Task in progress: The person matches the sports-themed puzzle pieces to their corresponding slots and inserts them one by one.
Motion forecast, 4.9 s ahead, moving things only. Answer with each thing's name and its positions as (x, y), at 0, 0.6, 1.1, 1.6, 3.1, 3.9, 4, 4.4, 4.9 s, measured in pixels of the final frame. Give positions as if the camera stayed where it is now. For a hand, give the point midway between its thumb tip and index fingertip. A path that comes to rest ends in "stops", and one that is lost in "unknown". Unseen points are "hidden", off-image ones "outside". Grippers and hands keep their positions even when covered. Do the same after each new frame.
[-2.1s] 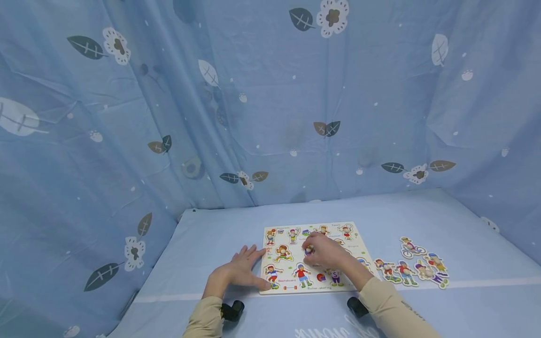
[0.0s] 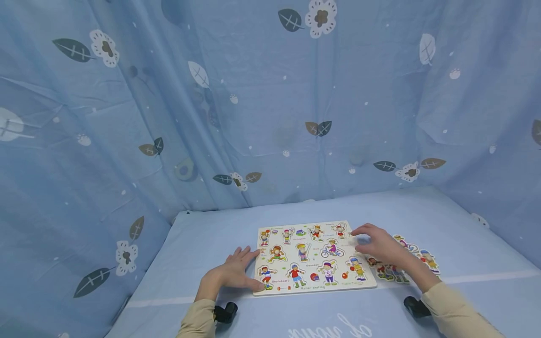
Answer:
cyclist puzzle piece: (406, 245) (406, 245) (406, 245) (401, 245) (395, 239) (380, 237) (377, 236) (366, 237) (354, 239)
right hand: (350, 243) (372, 245) (385, 247) (392, 249) (387, 245) (370, 240) (367, 240) (356, 240) (343, 244)

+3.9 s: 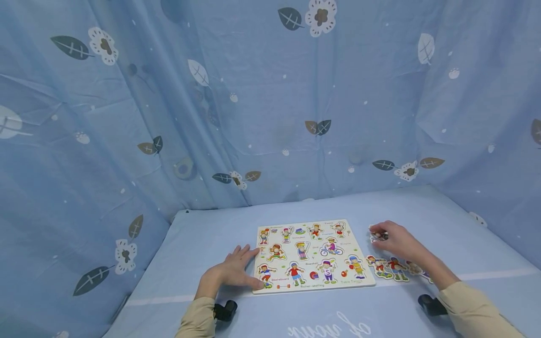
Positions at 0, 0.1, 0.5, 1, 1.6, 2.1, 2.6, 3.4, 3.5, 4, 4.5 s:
cyclist puzzle piece: (379, 236) (376, 235) (365, 236) (353, 238) (338, 242) (331, 246) stops
right hand: (369, 239) (366, 238) (355, 239) (342, 242) (328, 247) (322, 248) (320, 249) (320, 249) (320, 249) (324, 245) (343, 251)

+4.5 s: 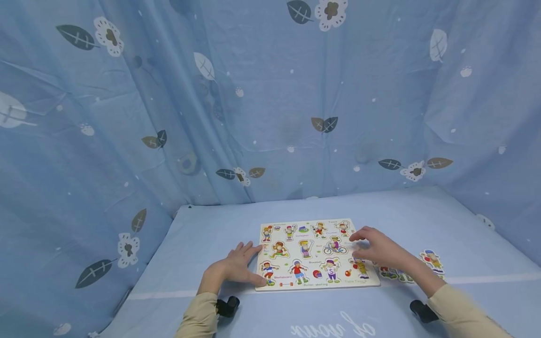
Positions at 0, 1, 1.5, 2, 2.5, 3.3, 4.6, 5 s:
skateboarder puzzle piece: (386, 270) (381, 262) (385, 265) (385, 265) (382, 263) (366, 252) (310, 260) (292, 264)
right hand: (348, 250) (369, 266) (373, 272) (373, 271) (372, 268) (354, 256) (300, 265) (283, 267)

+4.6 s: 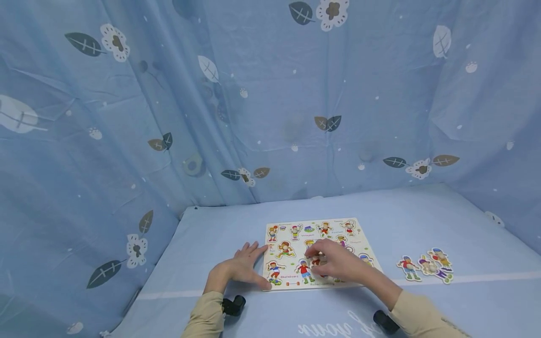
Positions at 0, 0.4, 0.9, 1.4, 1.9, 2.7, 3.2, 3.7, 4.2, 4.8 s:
skateboarder puzzle piece: (316, 259) (298, 263) (284, 263) (274, 269) stops
right hand: (306, 264) (289, 266) (275, 266) (265, 272) (263, 275) (266, 277) (278, 264) (317, 246) (367, 247) (395, 265)

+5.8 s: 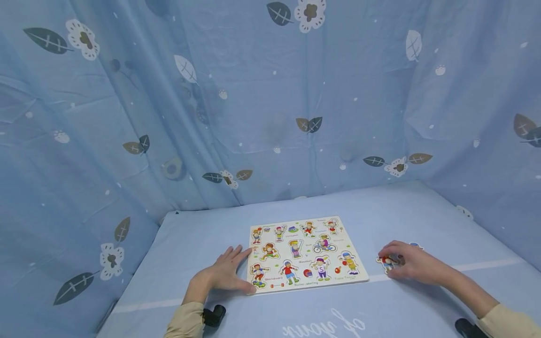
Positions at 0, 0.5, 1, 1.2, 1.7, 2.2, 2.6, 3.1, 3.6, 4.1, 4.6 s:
red-shirted roller skater puzzle piece: (388, 262) (389, 262) (387, 258) (385, 256) (373, 254) (360, 253) (348, 256) (335, 258) (322, 262) (310, 265) (295, 269)
right hand: (378, 268) (379, 268) (377, 263) (375, 260) (364, 258) (351, 256) (338, 259) (326, 263) (314, 267) (302, 271) (291, 274)

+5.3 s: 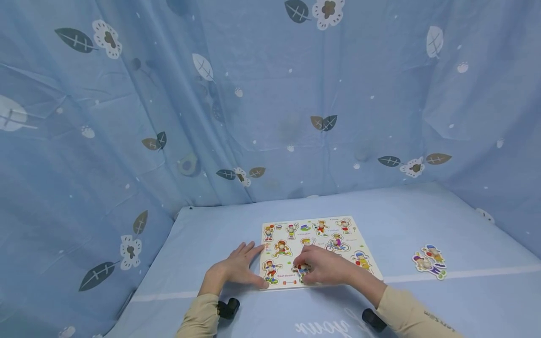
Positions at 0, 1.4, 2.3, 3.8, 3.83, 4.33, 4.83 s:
right hand: (297, 274) (304, 271) (336, 255) (414, 268) (414, 268) (424, 272) (424, 271)

